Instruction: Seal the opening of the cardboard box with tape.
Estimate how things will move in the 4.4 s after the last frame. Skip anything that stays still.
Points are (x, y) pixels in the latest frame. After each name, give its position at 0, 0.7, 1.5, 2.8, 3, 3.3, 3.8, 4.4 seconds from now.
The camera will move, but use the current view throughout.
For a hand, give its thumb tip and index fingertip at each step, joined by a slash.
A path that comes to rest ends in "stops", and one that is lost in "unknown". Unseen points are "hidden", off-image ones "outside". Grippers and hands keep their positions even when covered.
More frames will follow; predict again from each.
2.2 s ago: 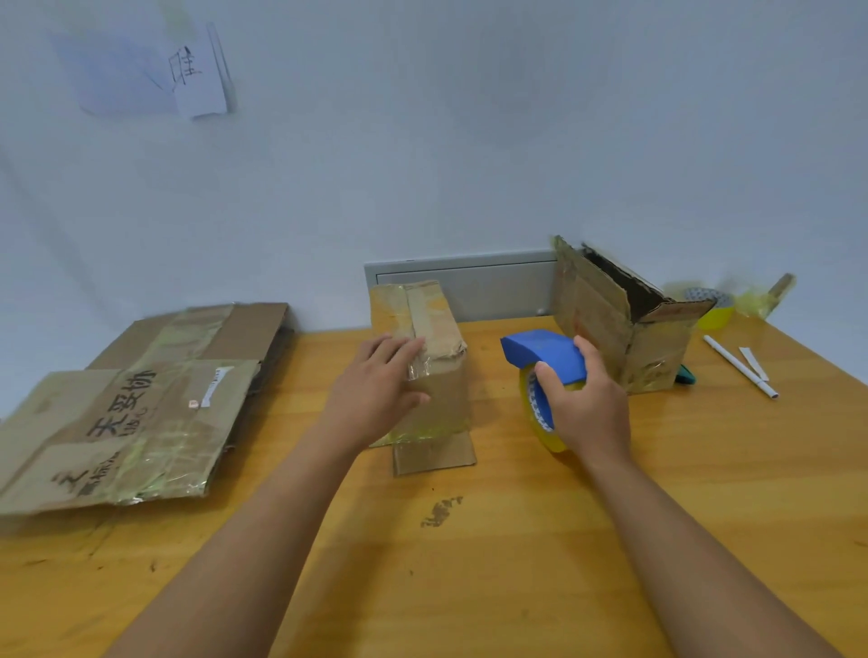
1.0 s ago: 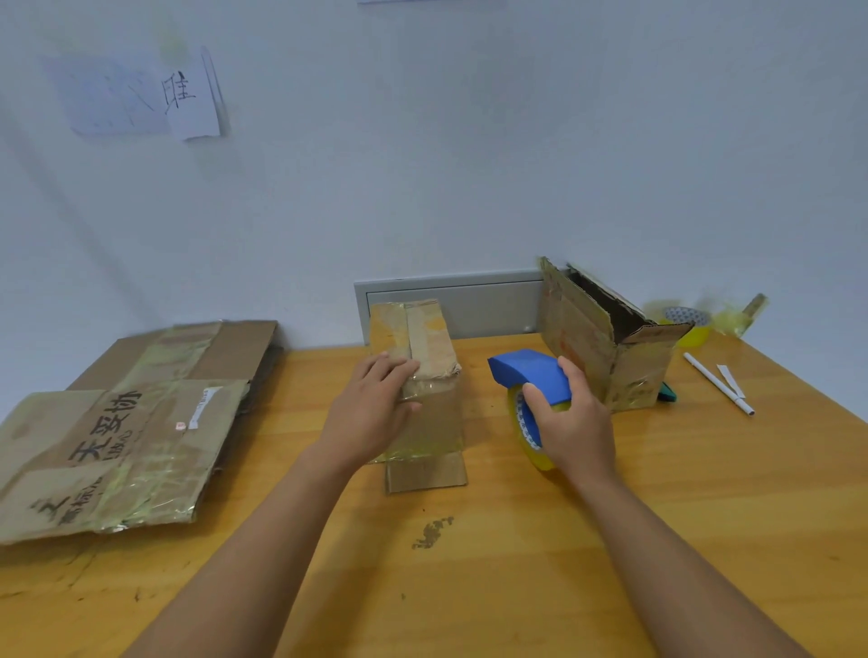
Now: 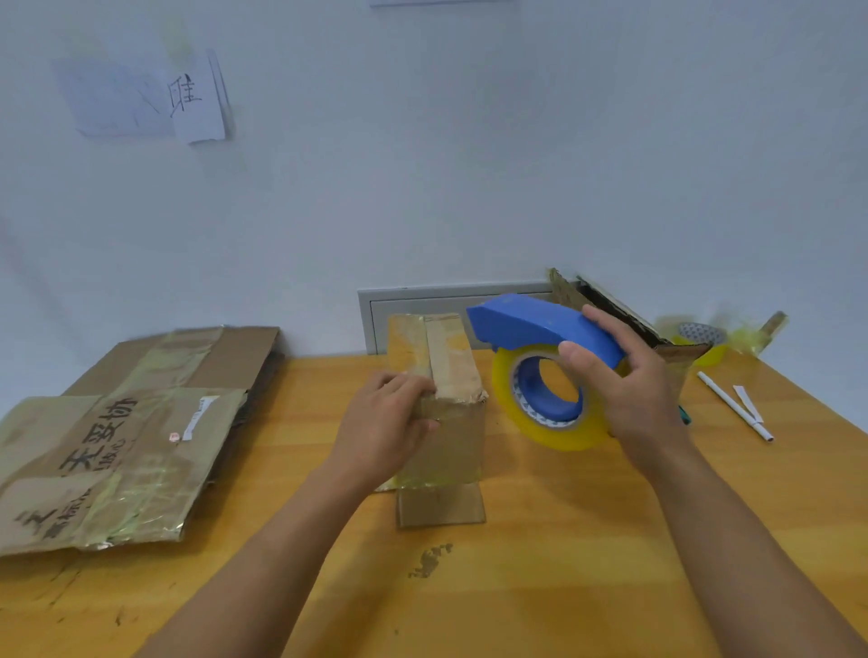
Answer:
small taped cardboard box: (435, 407) (397, 419) stops
blue tape dispenser with tape roll: (545, 365) (471, 334) (477, 337) (527, 354) (515, 362) (499, 363) (514, 378) (513, 391)
left hand: (434, 417)/(433, 381) (361, 297)/(408, 335) (401, 327)/(416, 325) (399, 352)/(404, 358) (393, 368)/(396, 370) (374, 376)/(376, 381) (351, 390)/(354, 392) (364, 390)/(367, 400)
right hand: (575, 344)/(580, 305) (502, 309)/(492, 272) (507, 311)/(496, 275) (544, 331)/(524, 291) (538, 342)/(515, 303) (512, 339)/(489, 302) (529, 358)/(514, 323) (535, 380)/(520, 340)

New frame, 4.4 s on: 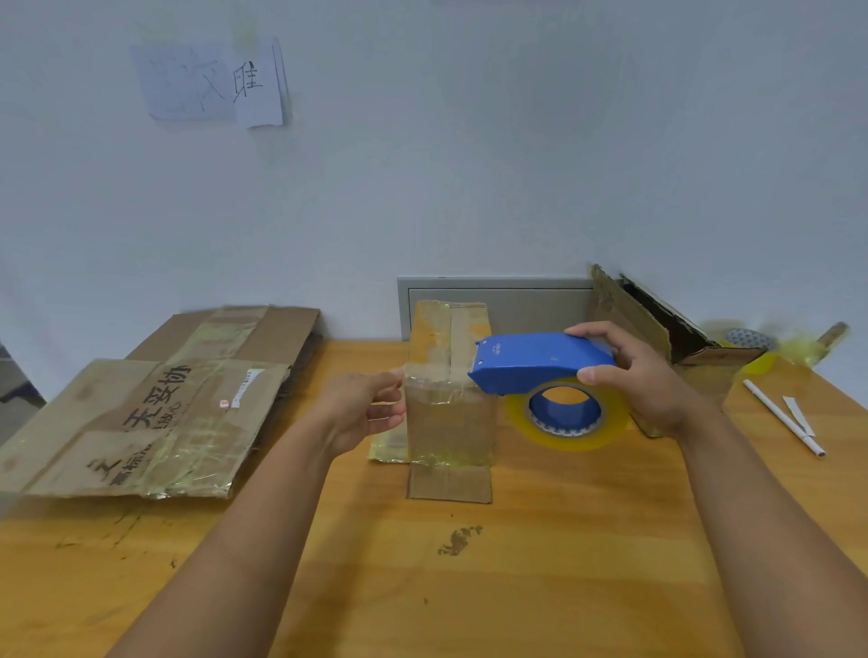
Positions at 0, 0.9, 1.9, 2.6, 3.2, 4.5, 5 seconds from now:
small taped cardboard box: (449, 388) (433, 386) (457, 382) (442, 381) (443, 367) (442, 360) (454, 363)
blue tape dispenser with tape roll: (553, 384) (514, 387) (566, 403) (568, 438) (527, 392) stops
left hand: (404, 373)/(406, 384) (432, 394)/(418, 351) (453, 393)/(426, 368) (452, 391)/(425, 370) (482, 379)/(426, 368) (458, 352)/(435, 374) (465, 377)/(434, 376)
right hand: (578, 373)/(563, 333) (532, 376)/(528, 339) (582, 391)/(568, 352) (535, 408)/(540, 397) (515, 379)/(553, 356) stops

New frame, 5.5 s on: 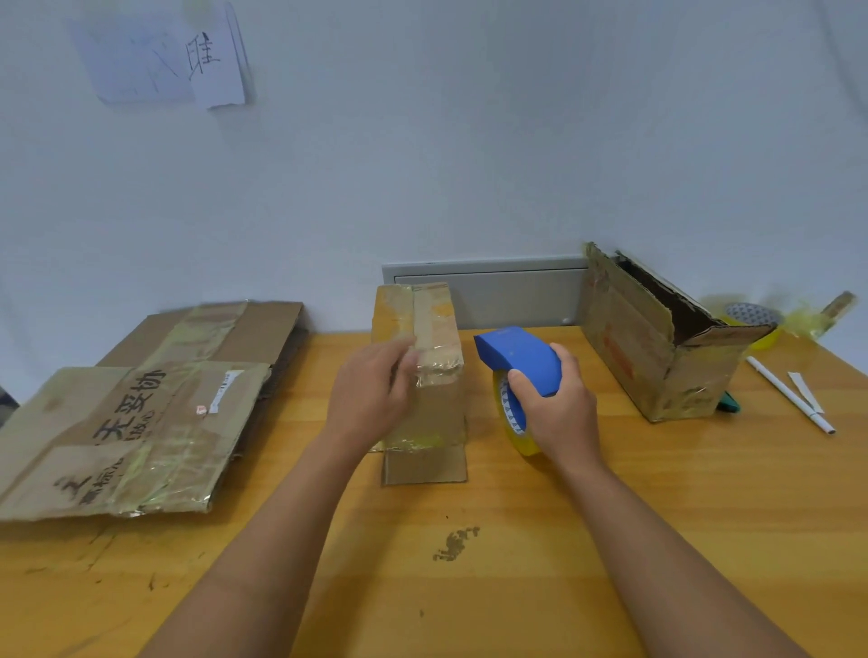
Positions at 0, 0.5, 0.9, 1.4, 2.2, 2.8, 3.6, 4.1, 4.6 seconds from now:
small taped cardboard box: (420, 373) (419, 374) (438, 374) (437, 374) (444, 372) (408, 378) (414, 364) (409, 362) (448, 385)
blue tape dispenser with tape roll: (523, 384) (522, 384) (527, 384) (527, 384) (526, 384) (536, 383) (562, 376) stops
left hand: (413, 354)/(415, 344) (390, 366)/(387, 349) (407, 365)/(411, 355) (420, 362)/(426, 364) (492, 363)/(460, 361) (443, 372)/(421, 356) (502, 355)/(461, 321) (482, 340)/(456, 344) (410, 382)/(438, 367)
right hand: (515, 370)/(551, 344) (515, 369)/(552, 344) (516, 371)/(553, 344) (517, 372)/(557, 345) (515, 372)/(556, 344) (529, 369)/(571, 349) (551, 369)/(597, 346) (553, 373)/(600, 348) (547, 365)/(592, 344)

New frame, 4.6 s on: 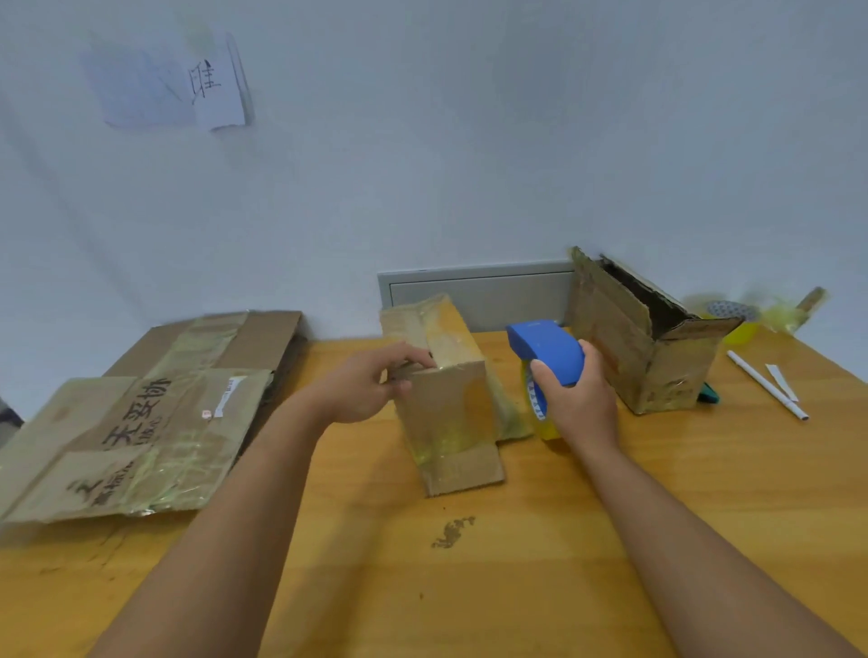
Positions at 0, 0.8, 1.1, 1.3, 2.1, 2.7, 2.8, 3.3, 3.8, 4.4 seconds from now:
blue tape dispenser with tape roll: (547, 374) (512, 280) (480, 301) (481, 303) (480, 306) (478, 307) (479, 307) (485, 307) (535, 350) (542, 360)
left hand: (406, 380)/(432, 365) (445, 378)/(446, 360) (434, 373)/(432, 352) (387, 305)/(402, 303) (406, 306)/(405, 313) (411, 304)/(420, 317) (411, 308)/(416, 315) (379, 306)/(385, 310) (376, 352)/(380, 361) (391, 361)/(393, 386)
right hand: (535, 362)/(577, 341) (526, 270)/(554, 238) (495, 283)/(509, 253) (503, 283)/(509, 245) (501, 289)/(500, 248) (500, 287)/(497, 248) (499, 287)/(497, 246) (496, 280)/(497, 239) (546, 328)/(533, 287) (557, 338)/(542, 301)

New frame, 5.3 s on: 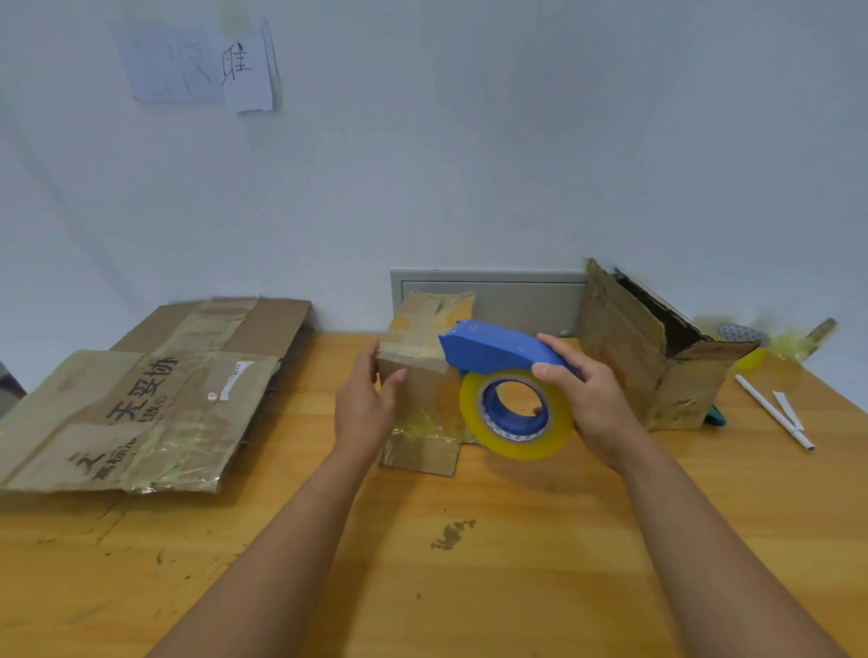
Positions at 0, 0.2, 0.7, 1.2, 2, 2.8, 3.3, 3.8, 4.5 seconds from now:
blue tape dispenser with tape roll: (511, 387) (513, 389) (515, 387) (515, 385) (533, 403) (542, 395) (528, 383) stops
left hand: (400, 368)/(378, 339) (405, 371)/(390, 367) (444, 384)/(435, 349) (459, 385)/(432, 362) (433, 377)/(423, 350) (474, 359)/(420, 351) (451, 371)/(420, 355) (464, 360)/(430, 354) (451, 356)/(431, 355)
right hand: (535, 367)/(533, 338) (537, 372)/(536, 340) (539, 369)/(535, 335) (534, 375)/(531, 332) (523, 382)/(511, 346) (532, 372)/(560, 345) (520, 363)/(552, 342) stops

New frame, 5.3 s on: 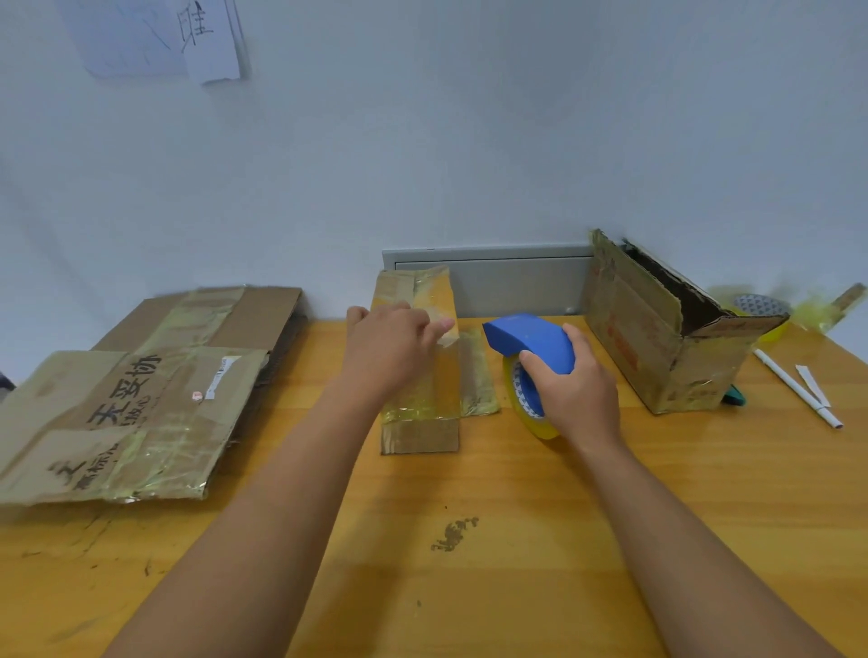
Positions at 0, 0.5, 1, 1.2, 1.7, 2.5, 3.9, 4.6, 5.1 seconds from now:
small taped cardboard box: (418, 351) (418, 351) (417, 350) (416, 350) (415, 350) (401, 347) (394, 342) stops
left hand: (444, 311)/(420, 344) (452, 341)/(427, 337) (454, 338)/(428, 341) (424, 320)/(420, 333) (427, 334)/(422, 335) (435, 335)/(418, 328) (432, 331)/(436, 314) (428, 342)/(437, 318) (428, 344)/(432, 317)

